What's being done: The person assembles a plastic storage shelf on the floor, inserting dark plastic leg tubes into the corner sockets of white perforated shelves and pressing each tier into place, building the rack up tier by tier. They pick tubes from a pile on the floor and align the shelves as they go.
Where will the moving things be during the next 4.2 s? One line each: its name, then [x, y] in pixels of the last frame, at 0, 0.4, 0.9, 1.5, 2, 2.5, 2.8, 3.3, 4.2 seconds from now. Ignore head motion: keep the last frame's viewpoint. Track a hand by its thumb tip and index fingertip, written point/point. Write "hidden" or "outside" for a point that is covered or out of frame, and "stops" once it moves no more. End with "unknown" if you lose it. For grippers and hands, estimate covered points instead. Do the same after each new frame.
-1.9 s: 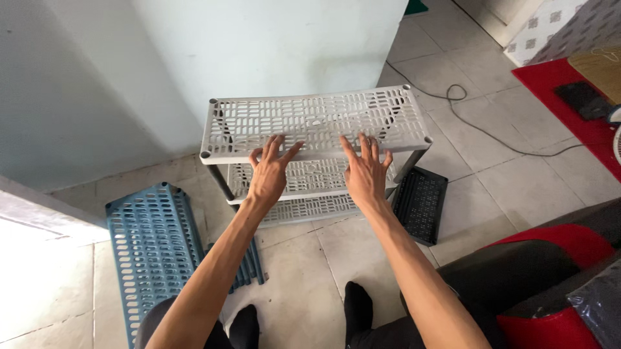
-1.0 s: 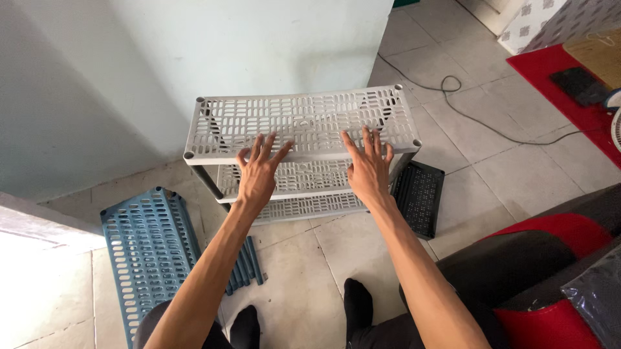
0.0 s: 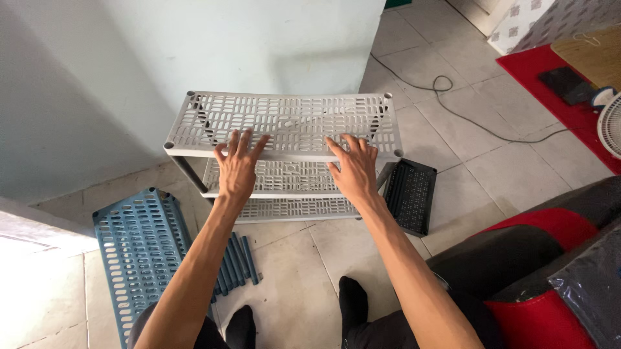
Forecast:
white three-tier plastic rack: [286, 145] [288, 146] [281, 147] [272, 143] [277, 145] [288, 144] stops
left hand: [238, 162]/[266, 135] [292, 172]/[322, 145] [288, 166]/[327, 143] [278, 165]/[314, 140] [282, 166]/[307, 141] [258, 180]/[274, 153] [229, 197]/[239, 174] [212, 222]/[214, 206] [246, 210]/[245, 185]
right hand: [329, 166]/[329, 137] [367, 164]/[398, 131] [370, 170]/[392, 136] [365, 171]/[387, 137] [346, 181]/[349, 142] [326, 180]/[323, 150] [285, 192]/[285, 189] [259, 213]/[262, 214] [292, 210]/[293, 181]

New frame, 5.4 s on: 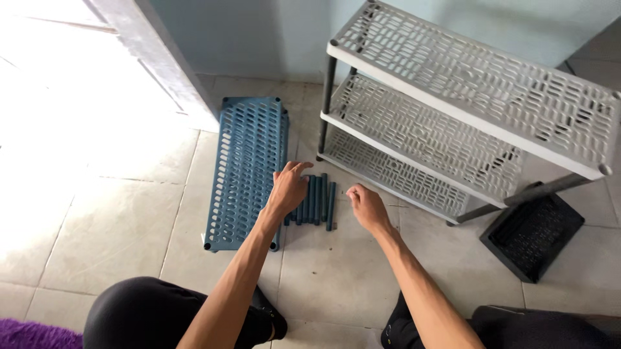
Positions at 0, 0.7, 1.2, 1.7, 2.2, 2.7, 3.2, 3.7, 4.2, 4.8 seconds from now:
white three-tier plastic rack: [451, 118] [451, 118] [451, 118] [451, 118] [451, 118] [451, 118] [451, 118] [451, 118] [430, 121] [445, 111]
blue plastic leg tube: [331, 206] [331, 206] [327, 212] [328, 211] [346, 200] [432, 201] [455, 208] [533, 195] [538, 180] [567, 150]
left hand: [305, 180]/[311, 165] [264, 195]/[265, 179] [259, 205]/[261, 189] [253, 204]/[254, 190] [268, 196]/[270, 182] [356, 179]/[359, 165] [375, 175]/[380, 165] [421, 112]/[406, 113] [417, 111]/[416, 107] [440, 105]/[431, 100]
right hand: [349, 193]/[350, 192] [314, 210]/[314, 199] [324, 222]/[336, 208] [321, 218]/[328, 220] [335, 201]/[335, 207] [419, 186]/[417, 188] [447, 190]/[445, 191] [542, 171]/[523, 166] [524, 158]/[522, 174] [555, 131]/[553, 145]

